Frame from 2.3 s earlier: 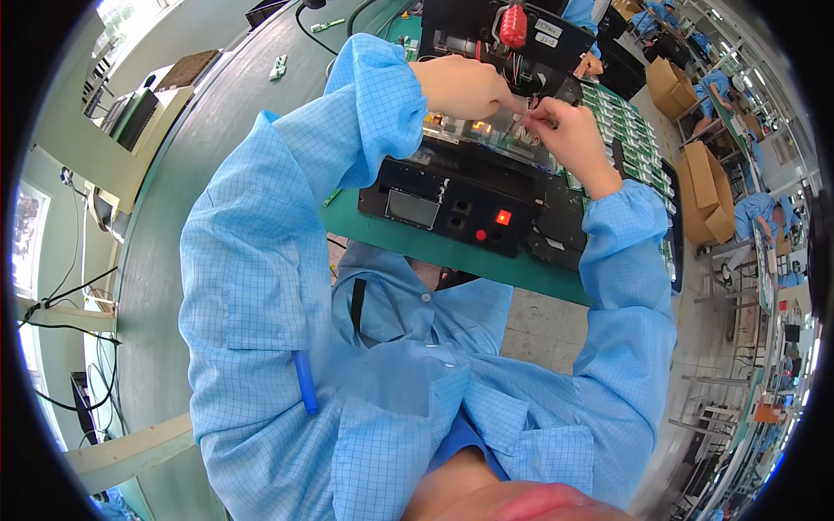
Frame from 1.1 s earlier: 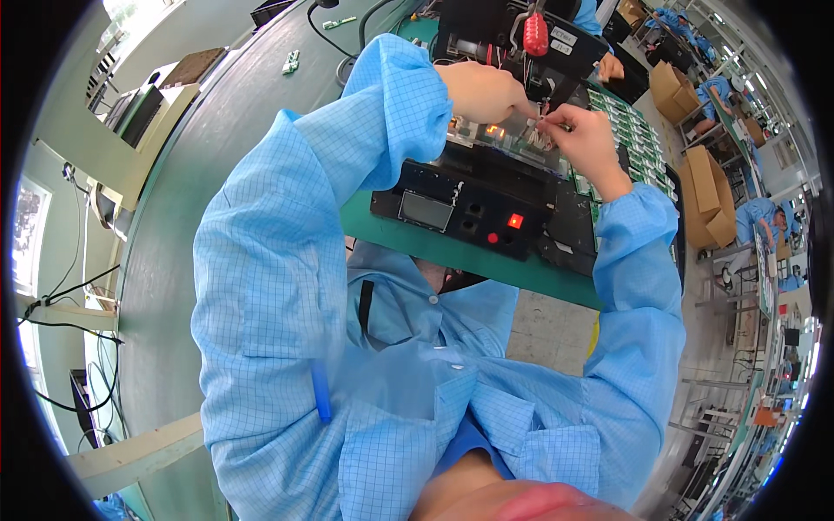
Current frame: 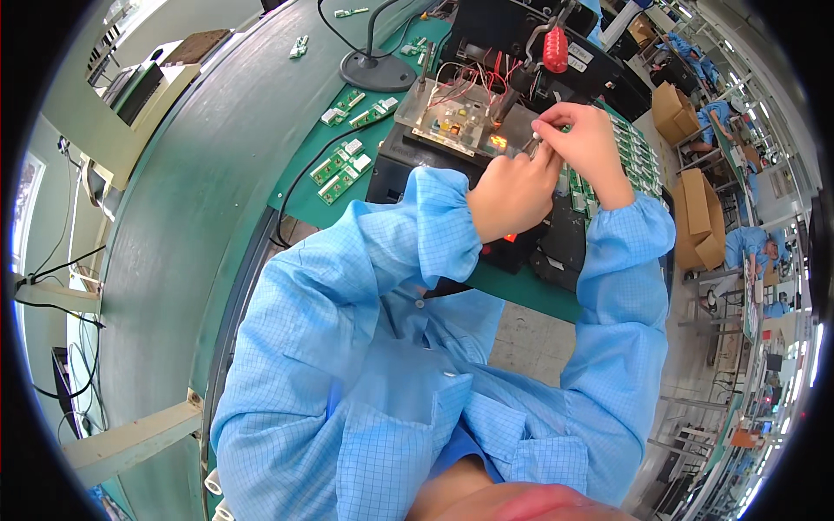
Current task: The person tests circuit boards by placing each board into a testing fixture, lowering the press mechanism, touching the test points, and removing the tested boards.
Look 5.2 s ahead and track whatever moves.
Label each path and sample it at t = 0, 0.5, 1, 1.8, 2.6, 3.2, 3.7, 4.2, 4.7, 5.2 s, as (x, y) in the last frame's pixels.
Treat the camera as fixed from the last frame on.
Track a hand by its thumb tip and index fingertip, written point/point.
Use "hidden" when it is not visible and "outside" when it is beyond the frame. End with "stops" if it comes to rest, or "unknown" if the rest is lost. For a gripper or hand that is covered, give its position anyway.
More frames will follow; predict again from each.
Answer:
red-handled press lever: (555, 49) (555, 49) (555, 49) (555, 49) (555, 49) (601, 6) outside outside outside hidden
clear acrylic press plate: (482, 122) (482, 122) (482, 122) (482, 122) (482, 122) (488, 121) (500, 99) stops
small green circuit board: hidden hidden hidden hidden hidden (515, 155) (526, 159) (388, 138) (430, 7) (404, 25)
left hand: (541, 193)/(552, 153) (548, 198)/(565, 168) (555, 197)/(575, 174) (548, 198)/(574, 170) (546, 202)/(568, 178) (511, 229)/(522, 209) (511, 154)/(506, 139) (389, 145)/(388, 130) (416, 5)/(424, 8) (386, 21)/(396, 25)
right hand: (539, 123)/(541, 120) (532, 135)/(539, 133) (534, 133)/(542, 129) (535, 132)/(540, 131) (533, 137)/(537, 133) outside outside (581, 250)/(577, 242) (552, 274)/(553, 265) (549, 274)/(551, 266)

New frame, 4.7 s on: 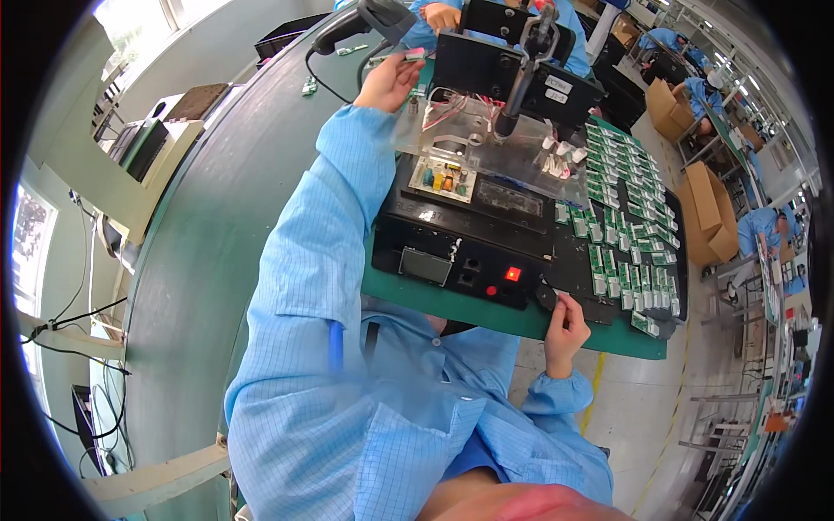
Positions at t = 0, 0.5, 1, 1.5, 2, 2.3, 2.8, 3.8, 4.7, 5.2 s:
red-handled press lever: (541, 5) hidden hidden hidden hidden hidden (523, 102) (528, 92) stops
clear acrylic press plate: (493, 146) (493, 146) (493, 146) (493, 146) (493, 146) (503, 148) (502, 184) (501, 192) stops
small green circuit board: (410, 55) (396, 80) (250, 200) (255, 205) stops
small green circuit board: (597, 270) (597, 270) (600, 267) (548, 247) (497, 191) (503, 192) hidden hidden hidden hidden
left hand: (399, 52)/(407, 52) (373, 71)/(383, 74) (231, 194)/(229, 192) (235, 98)/(236, 90) (521, 5)/(513, 9) outside/(558, 9) (518, 94)/(551, 77) (494, 164)/(524, 162) (505, 165)/(527, 165) (513, 168)/(524, 166)
right hand: (561, 302)/(561, 294) (558, 303)/(559, 296) (608, 296)/(592, 275) (553, 254)/(556, 233) (494, 189)/(493, 176) (487, 201)/(489, 182) (490, 292)/(488, 282) (535, 177)/(547, 176) stops

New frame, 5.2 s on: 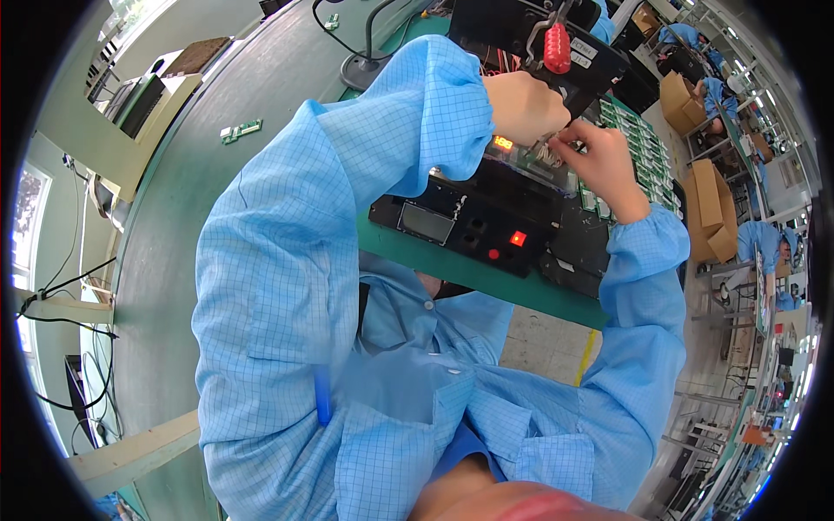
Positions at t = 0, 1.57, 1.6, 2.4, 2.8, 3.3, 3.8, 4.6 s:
left hand: (526, 128)/(538, 128) (520, 117)/(544, 120) (520, 119)/(543, 123) (523, 131)/(527, 128) (522, 132)/(531, 129) (525, 133)/(534, 132) (531, 134)/(537, 129) (556, 196)/(553, 147)
right hand: (555, 143)/(563, 143) (567, 153)/(572, 126) (567, 150)/(572, 123) (549, 141)/(554, 118) (549, 142)/(549, 116) (548, 141)/(549, 118) (551, 146)/(550, 119) (543, 134)/(544, 127)

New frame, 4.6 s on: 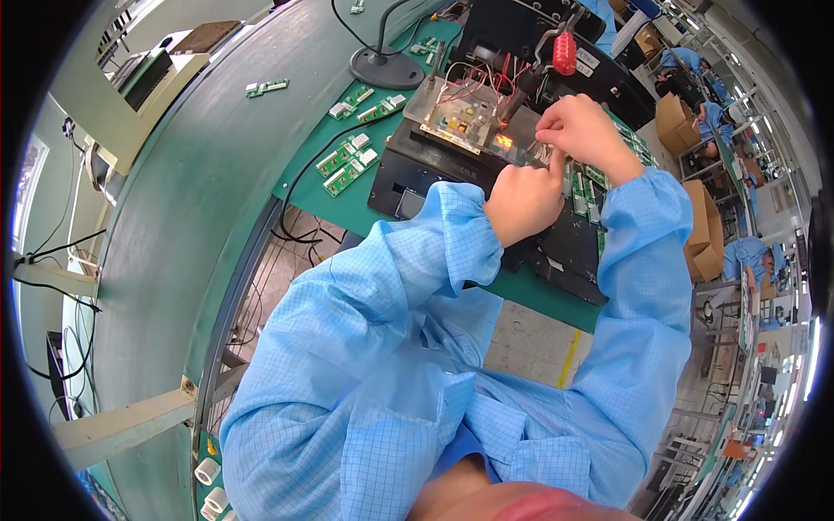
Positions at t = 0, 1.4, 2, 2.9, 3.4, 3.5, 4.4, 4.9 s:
red-handled press lever: (564, 52) (564, 52) (564, 52) (585, 14) (581, 2) outside outside outside
clear acrylic press plate: (487, 125) (487, 125) (487, 125) (500, 99) (509, 104) stops
small green circuit board: hidden hidden (516, 154) (529, 163) (531, 174) (510, 199) (436, 9) (359, 27)
left hand: (550, 196)/(551, 150) (550, 196)/(546, 165) (535, 230)/(530, 224) (509, 162)/(510, 143) (498, 174)/(509, 163) (485, 188)/(496, 181) (428, 4)/(437, 7) (364, 34)/(366, 34)
right hand: (542, 136)/(543, 130) (538, 141)/(539, 133) (571, 93)/(582, 73) outside (629, 188)/(617, 180) (611, 221)/(600, 214) (559, 271)/(555, 270) (559, 270)/(557, 269)

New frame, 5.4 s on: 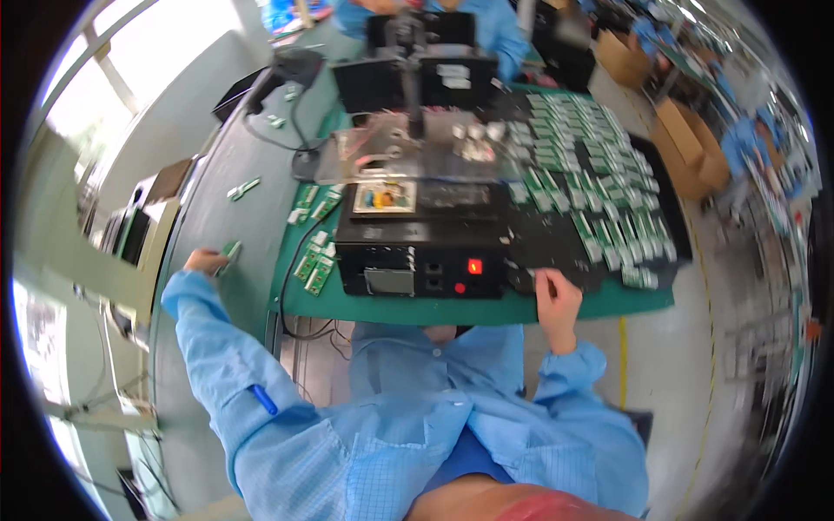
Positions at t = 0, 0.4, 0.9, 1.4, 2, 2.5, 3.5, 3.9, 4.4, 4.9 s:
clear acrylic press plate: (417, 151) (417, 151) (417, 151) (417, 151) (417, 151) (417, 151) (423, 186) stops
small green circuit board: (586, 238) (587, 235) (572, 230) (565, 224) (447, 189) (468, 193) hidden hidden hidden hidden
left hand: (226, 260)/(221, 257) (225, 233)/(218, 223) (257, 232)/(258, 226) (252, 227)/(250, 210) (261, 234)/(261, 214) (251, 146)/(238, 124) (403, 95)/(420, 78) (423, 182)/(443, 138) (438, 217)/(466, 153) (437, 214)/(464, 153)
right hand: (540, 273)/(541, 273) (599, 256)/(596, 241) (571, 253)/(563, 234) (563, 227)/(559, 213) (444, 193)/(440, 180) (431, 214)/(423, 192) unknown

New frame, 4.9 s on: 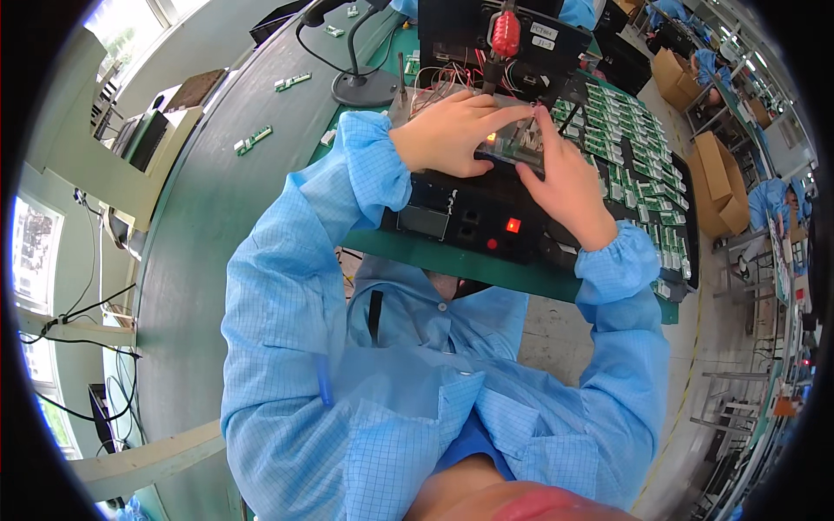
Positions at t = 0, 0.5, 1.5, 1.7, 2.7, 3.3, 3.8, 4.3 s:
right hand: (526, 156)/(552, 98) (529, 155)/(545, 101) (531, 165)/(542, 111) (533, 162)/(544, 107) (546, 161)/(566, 105) (527, 166)/(543, 108) (526, 167)/(542, 108) (533, 168)/(542, 112)

